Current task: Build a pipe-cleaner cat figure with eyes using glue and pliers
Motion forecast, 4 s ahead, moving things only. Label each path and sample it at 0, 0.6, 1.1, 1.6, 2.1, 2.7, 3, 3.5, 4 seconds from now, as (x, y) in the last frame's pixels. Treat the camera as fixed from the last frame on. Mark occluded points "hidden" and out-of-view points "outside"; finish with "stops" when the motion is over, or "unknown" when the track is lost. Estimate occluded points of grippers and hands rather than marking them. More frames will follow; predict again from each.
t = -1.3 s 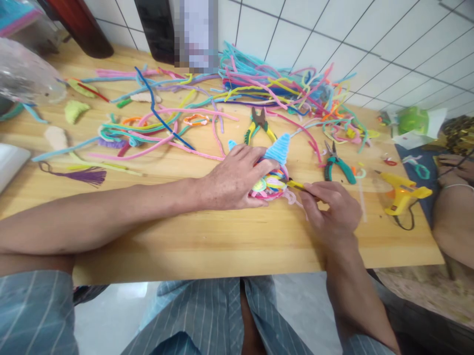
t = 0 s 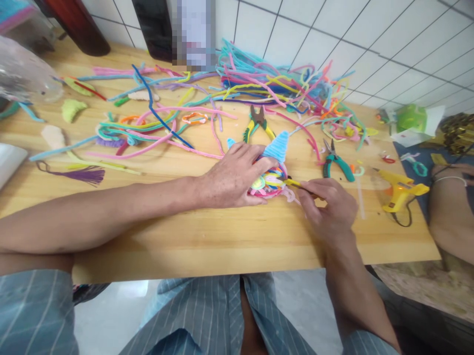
yellow craft knife: (294, 182) (294, 184) (294, 184) (294, 184) (296, 193) (293, 188) (294, 189) (294, 190) hidden

